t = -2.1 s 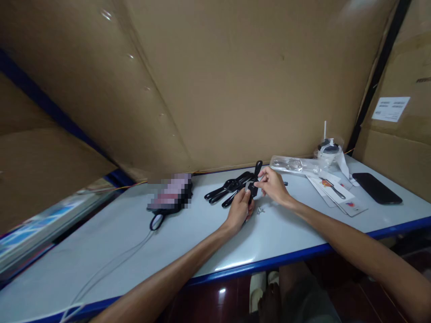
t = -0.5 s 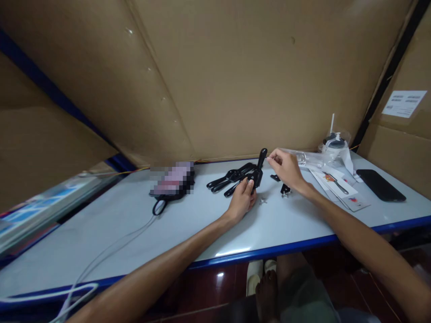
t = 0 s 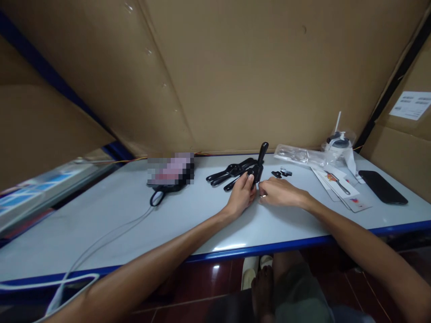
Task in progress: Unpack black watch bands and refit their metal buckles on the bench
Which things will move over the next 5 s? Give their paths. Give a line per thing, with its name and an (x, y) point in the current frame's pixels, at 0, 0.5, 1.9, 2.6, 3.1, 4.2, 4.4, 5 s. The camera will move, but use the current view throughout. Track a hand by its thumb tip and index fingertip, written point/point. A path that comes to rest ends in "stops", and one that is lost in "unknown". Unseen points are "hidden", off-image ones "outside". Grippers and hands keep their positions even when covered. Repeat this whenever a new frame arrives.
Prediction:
black watch band: (258, 170) (259, 171) (260, 180) (259, 179) (257, 181) stops
small metal buckle: (261, 197) (263, 189) (257, 175) (257, 175) (254, 174) (256, 178) stops
left hand: (260, 173)/(251, 183) (261, 173)/(253, 183) (265, 176)/(258, 181) (265, 175)/(258, 181) (262, 172)/(257, 182) (263, 182)/(256, 183) (262, 183)/(257, 183) (262, 182)/(263, 180)
right hand: (262, 201)/(264, 201) (266, 194)/(267, 191) (258, 171)/(259, 174) (257, 171)/(258, 175) (256, 171)/(257, 175) (259, 174)/(255, 178) (259, 177)/(254, 180) (259, 173)/(261, 177)

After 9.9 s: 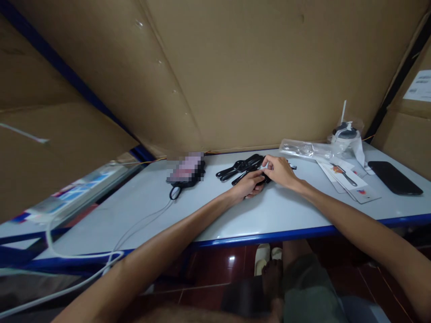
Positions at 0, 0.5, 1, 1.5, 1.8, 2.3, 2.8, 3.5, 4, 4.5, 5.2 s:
left hand: (267, 179)/(267, 178) (269, 177)/(265, 179) (268, 177)/(265, 179) (265, 172)/(259, 177) (266, 172)/(262, 177) (265, 172)/(261, 175) (267, 173)/(262, 176) (269, 174)/(265, 179) (266, 176)/(264, 178) (267, 175)/(267, 176) (265, 169)/(263, 176)
right hand: (265, 169)/(262, 168) (269, 161)/(263, 161) (266, 160)/(260, 164) (278, 165)/(276, 168) (264, 174)/(269, 176) (273, 164)/(269, 163) (264, 171)/(261, 171) (263, 171)/(266, 178) (263, 169)/(262, 173) (262, 168)/(263, 171) (265, 166)/(264, 170)

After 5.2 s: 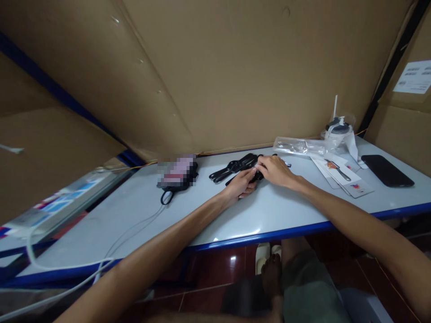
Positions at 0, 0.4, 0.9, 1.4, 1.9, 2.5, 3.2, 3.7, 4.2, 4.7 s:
black watch band: (257, 177) (257, 178) (259, 179) (260, 178) (259, 179) (258, 177) (258, 178) (259, 177) (259, 177) (252, 167)
small metal buckle: hidden hidden (257, 173) (257, 172) (258, 172) (258, 170) (258, 170) (258, 170) (259, 173) (248, 167)
left hand: (259, 168)/(257, 175) (260, 170)/(259, 176) (261, 179)/(261, 177) (262, 179)/(261, 179) (261, 177)/(259, 178) (261, 176)/(261, 175) (261, 176)/(259, 177) (260, 177)/(261, 177) (263, 176)/(259, 177) (255, 168)/(248, 175)
right hand: (258, 165)/(258, 169) (261, 170)/(257, 173) (260, 170)/(259, 173) (262, 171)/(260, 174) (259, 170)/(259, 171) (260, 165)/(264, 172) (257, 167)/(263, 175) (257, 164)/(263, 175) (262, 151)/(265, 162) (261, 151)/(264, 165)

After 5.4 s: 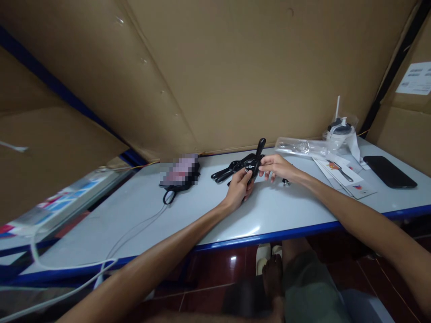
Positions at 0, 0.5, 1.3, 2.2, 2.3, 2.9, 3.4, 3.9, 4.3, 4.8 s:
right hand: (257, 170)/(260, 170) (261, 169)/(259, 165) (269, 155)/(270, 160) (260, 173)/(266, 174) (260, 173)/(266, 174) (256, 176)/(257, 181) (264, 168)/(246, 158) (268, 167)/(262, 172) (266, 169)/(257, 172) (264, 173)/(255, 177)

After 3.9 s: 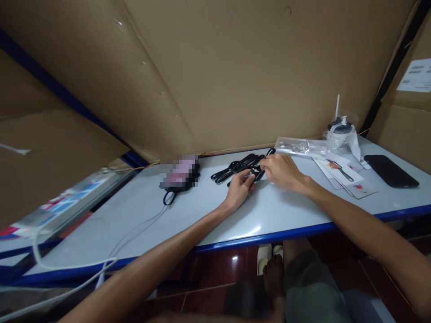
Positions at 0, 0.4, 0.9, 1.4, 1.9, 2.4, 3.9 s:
right hand: (268, 167)/(261, 172) (266, 169)/(257, 172) (264, 173)/(254, 177) (265, 170)/(257, 172) (263, 174)/(252, 176) (263, 174)/(258, 178) (265, 169)/(257, 169)

